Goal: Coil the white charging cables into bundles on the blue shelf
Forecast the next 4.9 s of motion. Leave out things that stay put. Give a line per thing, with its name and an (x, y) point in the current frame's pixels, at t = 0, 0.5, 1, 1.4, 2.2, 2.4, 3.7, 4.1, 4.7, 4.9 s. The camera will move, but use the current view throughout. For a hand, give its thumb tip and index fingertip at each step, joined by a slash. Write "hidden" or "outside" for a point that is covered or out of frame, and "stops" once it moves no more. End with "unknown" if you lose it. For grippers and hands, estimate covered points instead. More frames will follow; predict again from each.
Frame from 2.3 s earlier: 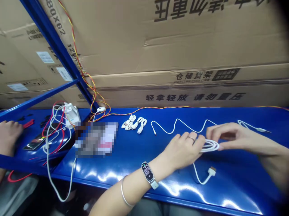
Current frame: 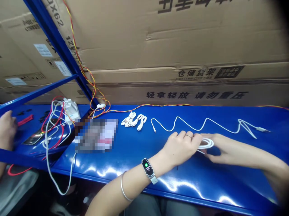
white charging cable: (203, 144) (204, 143) (203, 144) (203, 144) (196, 137) (192, 134) hidden (178, 129) stops
left hand: (195, 141)/(193, 139) (209, 151)/(197, 138) (200, 146)/(197, 139) (197, 146)/(195, 140) (190, 139)/(186, 136) (187, 138)/(184, 133) unknown

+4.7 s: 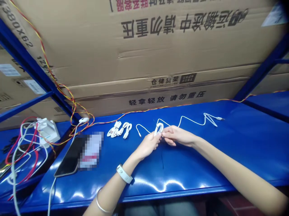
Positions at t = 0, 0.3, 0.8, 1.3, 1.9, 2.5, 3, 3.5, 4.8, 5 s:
white charging cable: (158, 130) (158, 131) (157, 129) (164, 133) (159, 127) (160, 131) (162, 139) (169, 141) (169, 142) (168, 139)
black twist tie: (162, 135) (161, 134) (156, 133) hidden hidden (157, 134) hidden hidden hidden hidden
right hand: (163, 134)/(164, 140) (163, 134)/(164, 139) (159, 133)/(160, 138) (167, 127)/(160, 121) (164, 135)/(167, 140) (162, 138)/(164, 142) (162, 136)/(163, 139) (164, 138)/(167, 139) (162, 135)/(163, 138) (163, 131)/(161, 132)

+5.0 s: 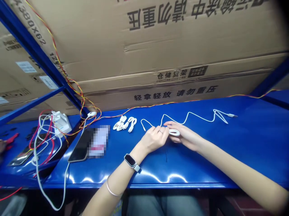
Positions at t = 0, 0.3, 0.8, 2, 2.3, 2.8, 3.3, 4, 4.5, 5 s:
white charging cable: (173, 133) (146, 115) (137, 118) (133, 124) stops
left hand: (166, 134)/(168, 129) (148, 117)/(150, 120) (136, 120)/(135, 121) (161, 130)/(163, 127) stops
right hand: (167, 125)/(165, 126) (169, 122)/(166, 122) (166, 128)/(158, 123) (142, 179)/(131, 166) (142, 177)/(133, 166) (143, 173)/(135, 171) (144, 169)/(134, 164) (144, 176)/(135, 173) (144, 175)/(132, 164) (144, 173)/(134, 160)

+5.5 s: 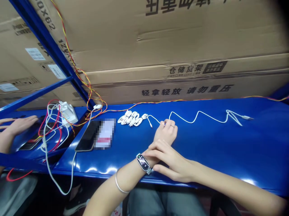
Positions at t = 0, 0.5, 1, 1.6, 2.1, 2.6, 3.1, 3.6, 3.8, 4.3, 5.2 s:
white charging cable: (198, 112) (198, 112) (198, 112) (198, 112) (198, 112) (198, 112) (198, 112) (199, 113) (196, 114) (189, 121) (164, 124)
left hand: (171, 129)/(172, 127) (171, 129)/(172, 127) (171, 129)/(172, 127) (170, 129)/(172, 127) (170, 129)/(171, 127) (170, 129)/(171, 128) (149, 118)/(149, 118) (152, 124)/(152, 124) (157, 120)/(155, 120) (167, 119)/(166, 120) (152, 109)/(153, 110)
right hand: (153, 169)/(143, 156) (153, 169)/(143, 156) (153, 175)/(140, 162) (154, 177)/(141, 165) (156, 172)/(145, 164) (153, 170)/(142, 155) (179, 116)/(174, 111) (181, 118)/(181, 120) (178, 118)/(177, 120) (169, 120)/(169, 122) (175, 117)/(174, 119)

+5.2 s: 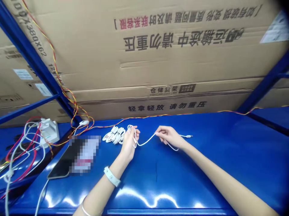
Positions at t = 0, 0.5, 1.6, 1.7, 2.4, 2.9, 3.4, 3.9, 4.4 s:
white charging cable: (147, 141) (146, 141) (153, 146) (151, 145) (150, 145) (151, 146) (154, 142) (141, 130) (151, 136)
black twist tie: (156, 172) (156, 172) (156, 172) (156, 172) (156, 172) (156, 172) (156, 172) (158, 153) hidden
left hand: (134, 126)/(137, 127) (146, 132)/(150, 135) (160, 144)/(159, 136) (159, 144)/(160, 136) (158, 145)/(159, 140) (159, 150)/(158, 146) (154, 143)/(154, 148) (144, 131)/(144, 136) (153, 139)/(154, 145)
right hand: (156, 133)/(157, 135) (153, 139)/(155, 136) (154, 133)/(150, 129) (154, 133)/(149, 127) (152, 138)/(154, 139) (151, 140)/(152, 141) (156, 133)/(156, 135) (159, 157)/(161, 158) (152, 140)/(153, 145)

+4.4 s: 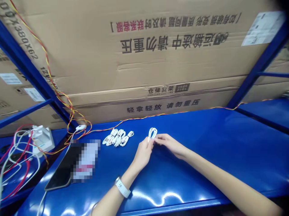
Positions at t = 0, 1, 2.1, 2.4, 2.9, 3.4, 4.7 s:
white charging cable: (152, 136) (168, 148) (155, 138) (156, 140) (156, 141) (154, 144) (151, 141)
left hand: (154, 138)/(155, 144) (169, 151)/(167, 159) (154, 143)/(152, 145) (152, 144)/(151, 144) (151, 145)/(149, 145) (153, 145)/(150, 147) (155, 138)/(155, 141)
right hand: (153, 139)/(154, 145) (162, 141)/(164, 145) (158, 145)/(160, 148) (156, 146)/(158, 150) (157, 146)/(159, 150) (158, 145)/(158, 147) (157, 140)/(157, 139)

